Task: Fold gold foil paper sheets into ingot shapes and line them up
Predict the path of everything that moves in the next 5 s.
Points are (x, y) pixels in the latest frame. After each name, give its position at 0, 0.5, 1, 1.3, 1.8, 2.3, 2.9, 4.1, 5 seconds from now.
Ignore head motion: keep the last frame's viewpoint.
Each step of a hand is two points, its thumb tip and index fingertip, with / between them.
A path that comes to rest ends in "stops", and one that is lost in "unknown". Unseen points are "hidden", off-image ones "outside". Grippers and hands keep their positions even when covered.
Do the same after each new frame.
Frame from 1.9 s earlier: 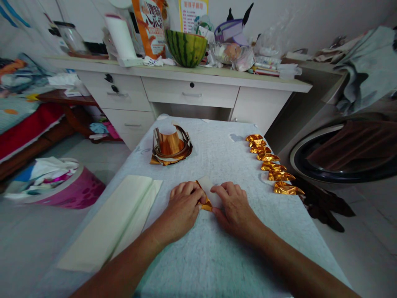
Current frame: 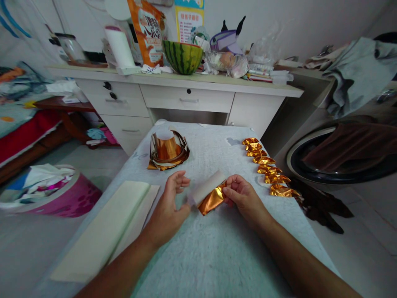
gold foil paper sheet: (208, 194) (212, 197) (212, 206) (211, 206) (208, 204) (208, 203) (207, 202) (207, 202) (209, 207)
left hand: (188, 202)/(186, 175) (201, 209)/(208, 207) (206, 221)/(209, 226) (206, 222)/(211, 224) (205, 219)/(204, 221) (202, 218)/(203, 222) (202, 214)/(201, 219) (198, 215)/(202, 212) (198, 214)/(201, 210)
right hand: (223, 188)/(229, 187) (222, 190)/(228, 189) (221, 199)/(218, 197) (220, 205)/(214, 210) (215, 223)/(213, 220) (215, 216)/(214, 220) (213, 212)/(213, 216) (213, 211)/(212, 211) (212, 213)/(205, 194)

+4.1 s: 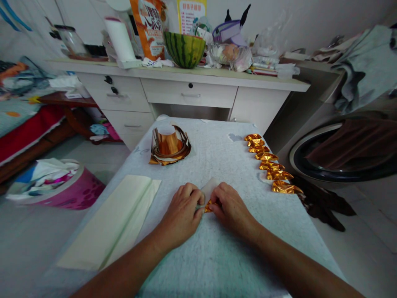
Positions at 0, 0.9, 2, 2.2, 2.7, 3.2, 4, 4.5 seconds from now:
left hand: (199, 209)/(203, 207) (199, 209)/(202, 205) (199, 209)/(203, 202) (199, 210)/(204, 199) (206, 211)/(208, 185) (208, 210)/(198, 171) (194, 184)/(193, 189) (194, 186)/(191, 186)
right hand: (213, 206)/(213, 205) (212, 208)/(207, 189) (230, 187)/(226, 183) (225, 189)/(225, 188) (222, 195)/(219, 190) (220, 192)/(218, 189) (221, 191)/(218, 191) (219, 192)/(217, 198)

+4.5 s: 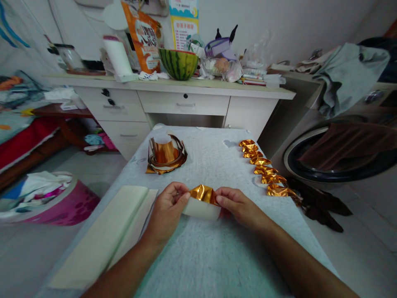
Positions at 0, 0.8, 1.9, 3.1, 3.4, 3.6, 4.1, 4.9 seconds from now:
left hand: (191, 194)/(188, 194) (195, 210)/(203, 207) (194, 210)/(203, 211) (190, 218)/(201, 212) (196, 214)/(202, 212) (197, 213)/(201, 213) (196, 211)/(200, 212) (193, 207)/(202, 210)
right hand: (215, 198)/(214, 205) (221, 196)/(219, 197) (205, 225)/(203, 213) (210, 217)/(205, 218) (206, 215)/(205, 218) (205, 213)/(204, 215) (205, 209)/(205, 210) (205, 208)/(207, 211)

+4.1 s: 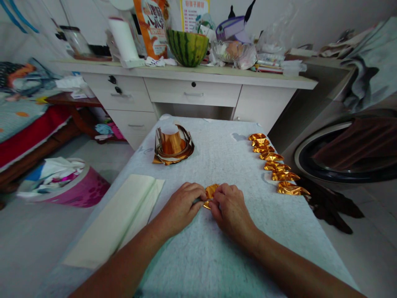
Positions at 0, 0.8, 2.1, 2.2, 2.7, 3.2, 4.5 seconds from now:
right hand: (211, 202)/(211, 203) (211, 201)/(213, 204) (212, 203)/(213, 203) (212, 202)/(213, 203) (207, 204)/(211, 202) (207, 205)/(212, 201) (226, 210)/(214, 182)

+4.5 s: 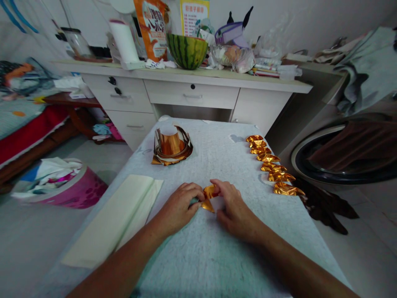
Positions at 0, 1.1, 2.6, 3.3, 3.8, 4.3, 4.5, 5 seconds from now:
gold foil paper sheet: (210, 198) (213, 192) (203, 205) (203, 204) (203, 203) (204, 201) stops
left hand: (197, 204)/(205, 205) (201, 197)/(199, 195) (196, 194)/(200, 196) (195, 225)/(203, 212) (189, 217)/(204, 213) (201, 224)/(205, 221) (204, 217)/(205, 220) (202, 211)/(205, 214)
right hand: (223, 210)/(212, 182) (223, 187)/(226, 186) (213, 202)/(201, 199) (215, 208)/(208, 205) (213, 209)/(208, 206) (213, 208)/(210, 208) (214, 208)/(210, 208) (212, 209)/(211, 212)

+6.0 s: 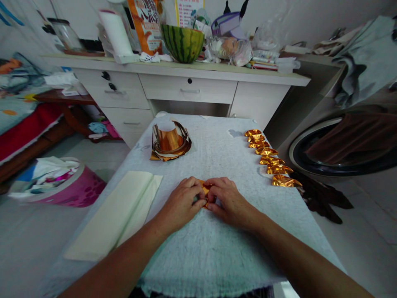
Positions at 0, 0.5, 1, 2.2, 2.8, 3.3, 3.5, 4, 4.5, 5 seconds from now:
left hand: (203, 200)/(203, 203) (203, 201)/(203, 204) (202, 201)/(204, 201) (201, 200)/(204, 202) (198, 203)/(204, 203) (197, 203)/(203, 203) (196, 203)/(203, 203) (196, 204)/(204, 203) (195, 208)/(205, 204) (198, 208)/(203, 209)
right hand: (209, 206)/(211, 205) (209, 207)/(211, 205) (207, 206)/(211, 205) (207, 206)/(211, 205) (207, 206)/(211, 205) (206, 207)/(206, 201) (210, 206)/(204, 197) (215, 214)/(204, 188) (226, 206)/(221, 206) (215, 206)/(214, 208)

